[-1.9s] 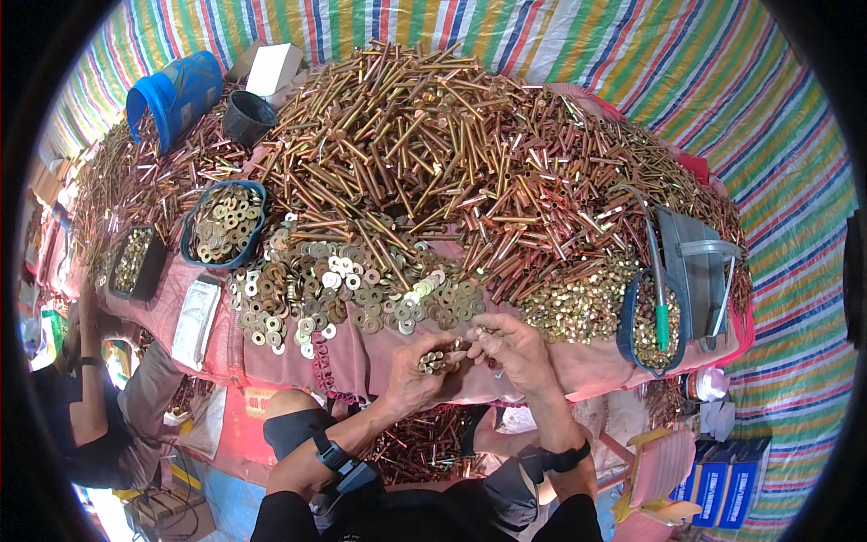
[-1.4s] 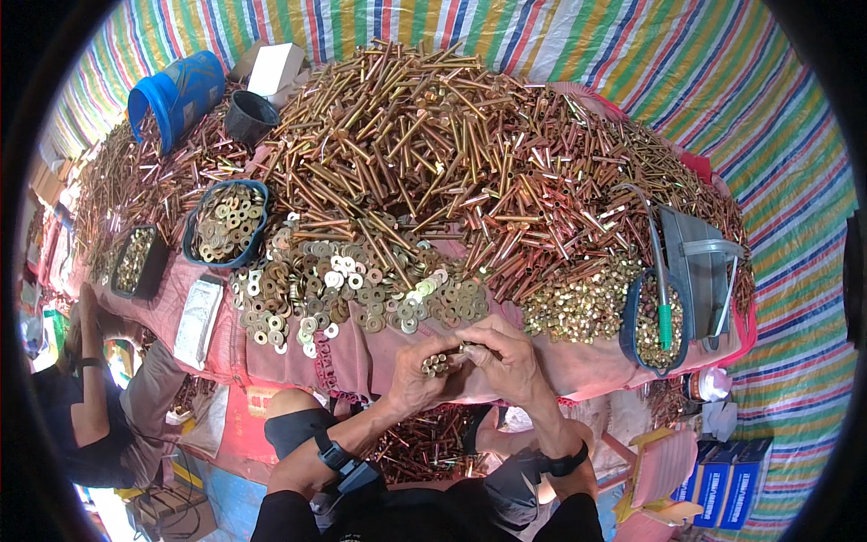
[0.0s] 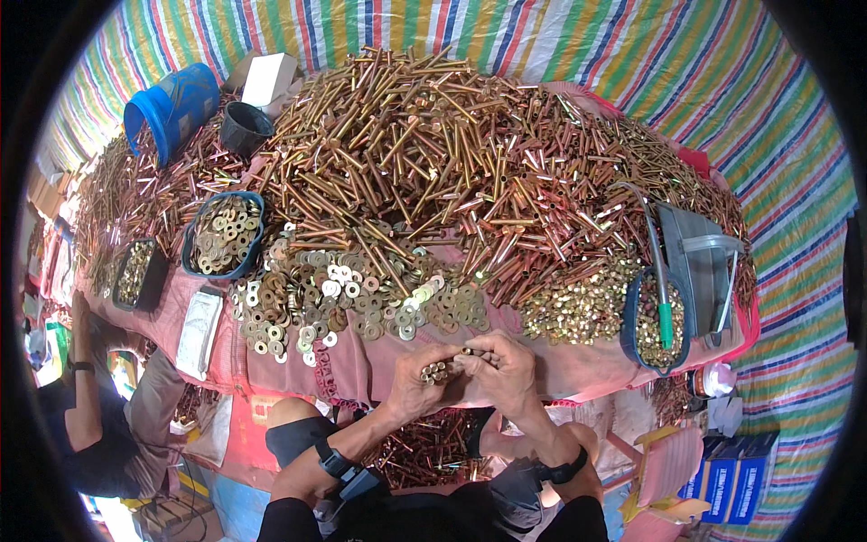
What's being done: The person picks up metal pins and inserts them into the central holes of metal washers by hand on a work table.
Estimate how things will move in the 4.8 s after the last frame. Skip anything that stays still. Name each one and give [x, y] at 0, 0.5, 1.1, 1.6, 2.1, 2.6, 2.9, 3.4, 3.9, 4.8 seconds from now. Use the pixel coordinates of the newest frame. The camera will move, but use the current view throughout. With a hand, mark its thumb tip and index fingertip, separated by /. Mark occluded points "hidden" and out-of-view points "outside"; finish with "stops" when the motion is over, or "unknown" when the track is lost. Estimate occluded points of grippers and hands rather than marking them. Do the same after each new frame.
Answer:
metal pin with nut: [470, 352] [469, 355] [472, 358] [469, 361] [467, 363] [465, 363] [459, 366] [461, 364] [467, 368] hidden
left hand: [461, 368]/[459, 350] [459, 370]/[460, 352] [453, 376]/[457, 356] [453, 374]/[458, 357] [452, 376]/[456, 360] [450, 378]/[455, 363] [448, 381]/[455, 364] [448, 377]/[451, 364] [453, 379]/[455, 365] [464, 358]/[468, 329]
right hand: [462, 357]/[468, 347] [461, 362]/[470, 348] [460, 364]/[465, 356] [457, 368]/[463, 352] [460, 368]/[466, 353] [457, 373]/[465, 356] [447, 379]/[462, 359] [455, 374]/[461, 352] [454, 371]/[464, 356] [480, 317]/[483, 305]

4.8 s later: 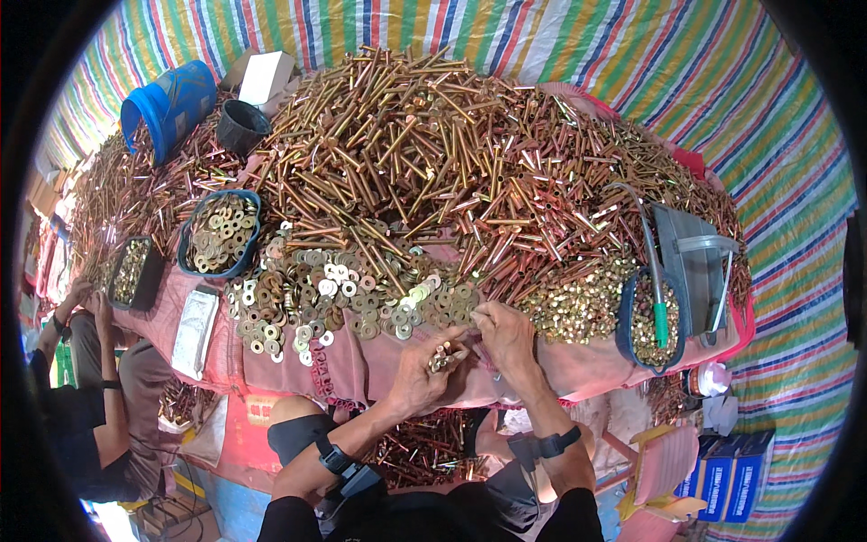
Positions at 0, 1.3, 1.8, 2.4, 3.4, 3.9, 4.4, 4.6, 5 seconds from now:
metal washer: [475, 316] [465, 353] [456, 349] [447, 347] hidden hidden hidden hidden hidden
copper-colored metal sleeve: hidden hidden hidden hidden [474, 326] [447, 347] [445, 345] [449, 346] [454, 347]
left hand: [460, 357]/[464, 328] [457, 368]/[460, 352] [457, 355]/[454, 333] [451, 349]/[452, 340] stops
right hand: [476, 316]/[479, 305] [470, 350]/[473, 348] [505, 298]/[523, 299] [522, 310]/[519, 299] [484, 314]/[497, 286] [455, 355]/[458, 341] [529, 312]/[540, 313] [522, 306]/[533, 310] [513, 309]/[504, 303]

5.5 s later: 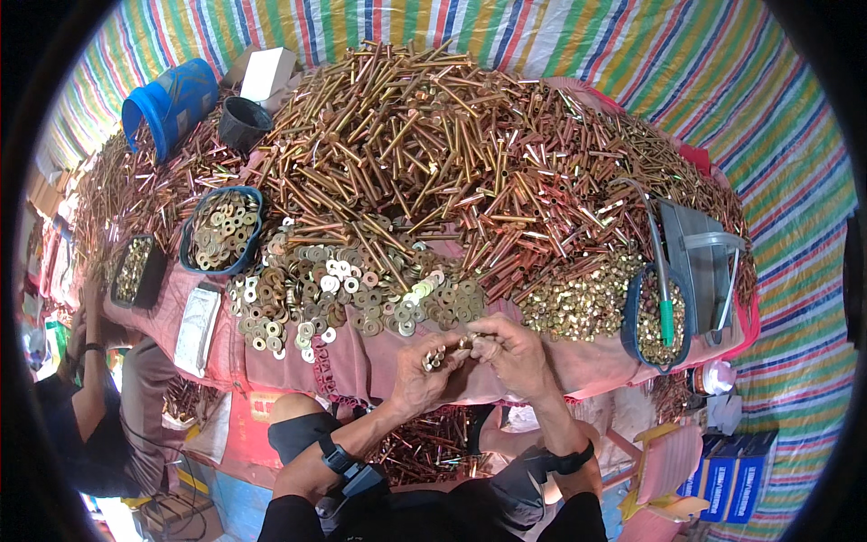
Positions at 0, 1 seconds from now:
right hand: [475, 343]/[469, 328] [462, 354]/[467, 336]

